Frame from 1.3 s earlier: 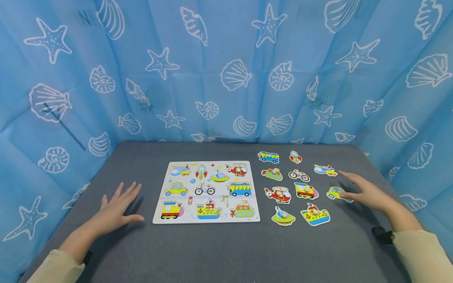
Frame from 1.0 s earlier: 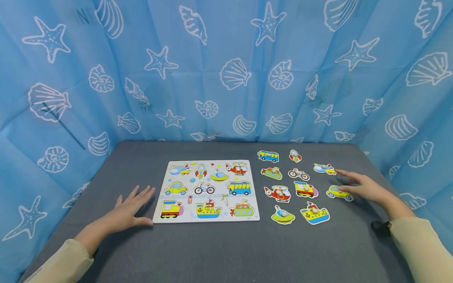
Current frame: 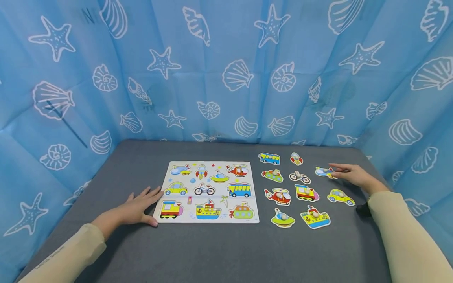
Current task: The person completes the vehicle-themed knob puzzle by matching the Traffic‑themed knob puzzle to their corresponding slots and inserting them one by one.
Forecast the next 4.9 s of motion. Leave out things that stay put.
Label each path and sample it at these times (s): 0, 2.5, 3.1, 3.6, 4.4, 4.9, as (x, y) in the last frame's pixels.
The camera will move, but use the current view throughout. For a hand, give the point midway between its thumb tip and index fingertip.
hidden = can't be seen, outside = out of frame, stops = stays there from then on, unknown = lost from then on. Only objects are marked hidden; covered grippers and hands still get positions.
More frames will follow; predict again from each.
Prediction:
blue and yellow aircraft puzzle piece: (326, 173) hidden (321, 172) (313, 171) (297, 167) (285, 165)

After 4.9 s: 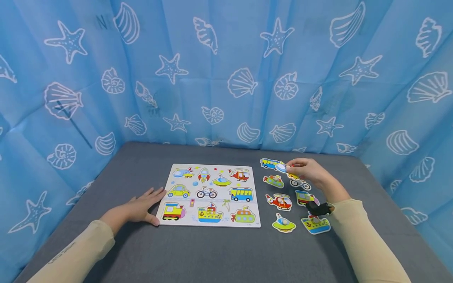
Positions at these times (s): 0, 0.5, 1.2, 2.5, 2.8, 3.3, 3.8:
blue and yellow aircraft puzzle piece: (287, 170) (277, 170) (265, 167) (245, 168) (238, 170) (226, 171) (212, 173)
right hand: (289, 168) (281, 167) (269, 165) (250, 165) (242, 167) (229, 169) (215, 170)

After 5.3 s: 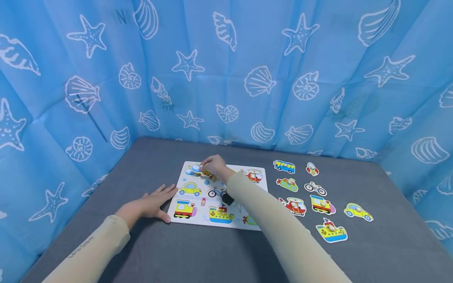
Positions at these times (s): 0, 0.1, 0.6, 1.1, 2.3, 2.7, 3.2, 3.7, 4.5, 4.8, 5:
right hand: (204, 168) (203, 168) (199, 168) (197, 170) (208, 167) (229, 169) (271, 174) (301, 179) (337, 179) (338, 175) (336, 171)

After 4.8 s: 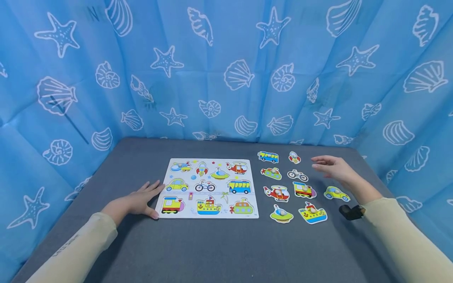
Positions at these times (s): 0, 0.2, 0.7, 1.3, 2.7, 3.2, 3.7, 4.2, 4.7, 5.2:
rocket puzzle piece: (294, 158) (294, 158) (294, 158) (294, 158) (297, 160) (291, 158) (280, 157) (260, 159) (247, 160) (233, 162)
right hand: (316, 162) (315, 158) (312, 154) (302, 156) (301, 159) (295, 156) (283, 156) (265, 158) (252, 158) (238, 160)

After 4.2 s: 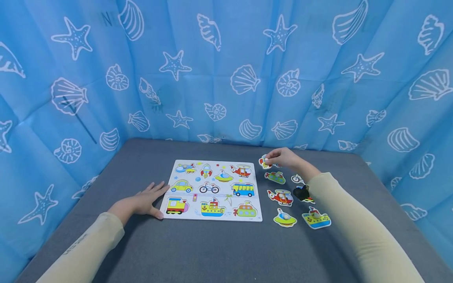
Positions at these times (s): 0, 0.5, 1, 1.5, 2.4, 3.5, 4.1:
rocket puzzle piece: (265, 162) (252, 162) (239, 164) (226, 169) (211, 171) (206, 172) (206, 172)
right hand: (269, 161) (257, 161) (243, 163) (230, 167) (214, 169) (209, 171) (209, 169)

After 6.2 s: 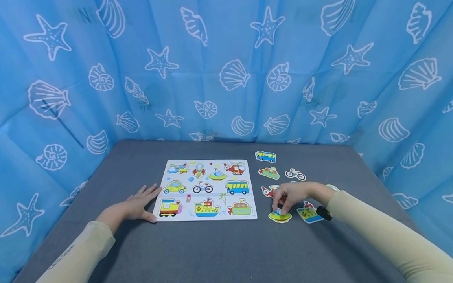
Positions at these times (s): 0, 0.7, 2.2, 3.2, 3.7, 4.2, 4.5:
green and yellow UFO puzzle piece: (280, 215) (280, 215) (256, 185) (241, 174) (232, 173) (227, 173) (223, 173)
right hand: (283, 214) (285, 215) (261, 185) (245, 173) (237, 171) (231, 171) (227, 171)

